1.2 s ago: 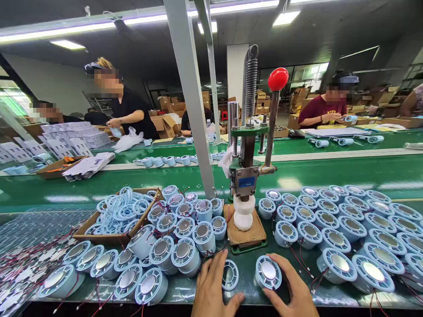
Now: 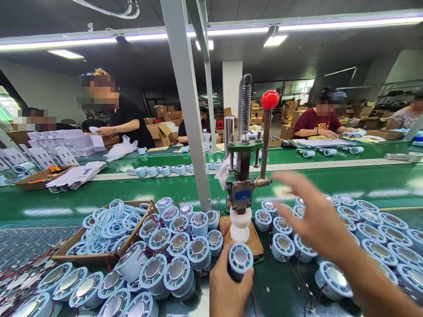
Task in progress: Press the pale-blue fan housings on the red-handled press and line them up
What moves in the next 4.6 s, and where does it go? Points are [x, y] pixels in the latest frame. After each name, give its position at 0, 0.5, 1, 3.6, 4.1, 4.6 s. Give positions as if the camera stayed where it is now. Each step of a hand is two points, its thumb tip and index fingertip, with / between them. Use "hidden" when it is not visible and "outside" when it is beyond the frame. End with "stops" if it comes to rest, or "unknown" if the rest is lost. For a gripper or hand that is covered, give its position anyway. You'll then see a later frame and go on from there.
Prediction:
pale-blue fan housing: [240, 262] [238, 232] [237, 227] hidden hidden hidden
pale-blue slotted ring: hidden hidden hidden hidden [71, 232] [230, 305]
left hand: [243, 273]/[231, 247] [246, 233]/[238, 214] [245, 232]/[224, 211] [111, 257]/[119, 247] [82, 226]/[76, 225] [224, 298]/[225, 275]
right hand: [275, 207]/[269, 181] [261, 91]/[247, 102] unknown

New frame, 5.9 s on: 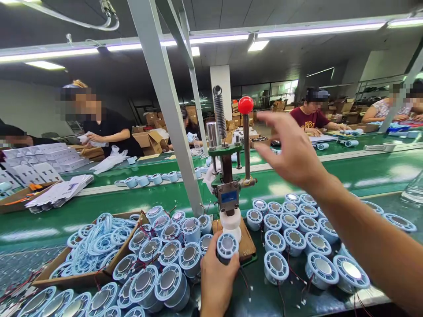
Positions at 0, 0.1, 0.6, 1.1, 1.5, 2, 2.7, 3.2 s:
red-knobbed press lever: [246, 134] [245, 136] [248, 141] [267, 162] [243, 139] stops
pale-blue fan housing: [227, 247] [224, 237] [229, 232] [228, 229] [248, 278] outside hidden hidden
pale-blue slotted ring: [227, 244] [224, 234] [233, 247] [242, 261] [249, 272] hidden hidden hidden
left hand: [233, 254]/[223, 233] [234, 238]/[223, 221] [239, 234]/[230, 215] [238, 229]/[223, 212] [251, 290]/[240, 256] [146, 302]/[160, 278] [104, 246]/[96, 248] [70, 244]/[70, 238]
right hand: [257, 146]/[255, 118] [247, 100]/[248, 79] [249, 88]/[235, 100] [283, 136]/[267, 141] [246, 149]/[240, 131] [221, 289]/[211, 268] unknown

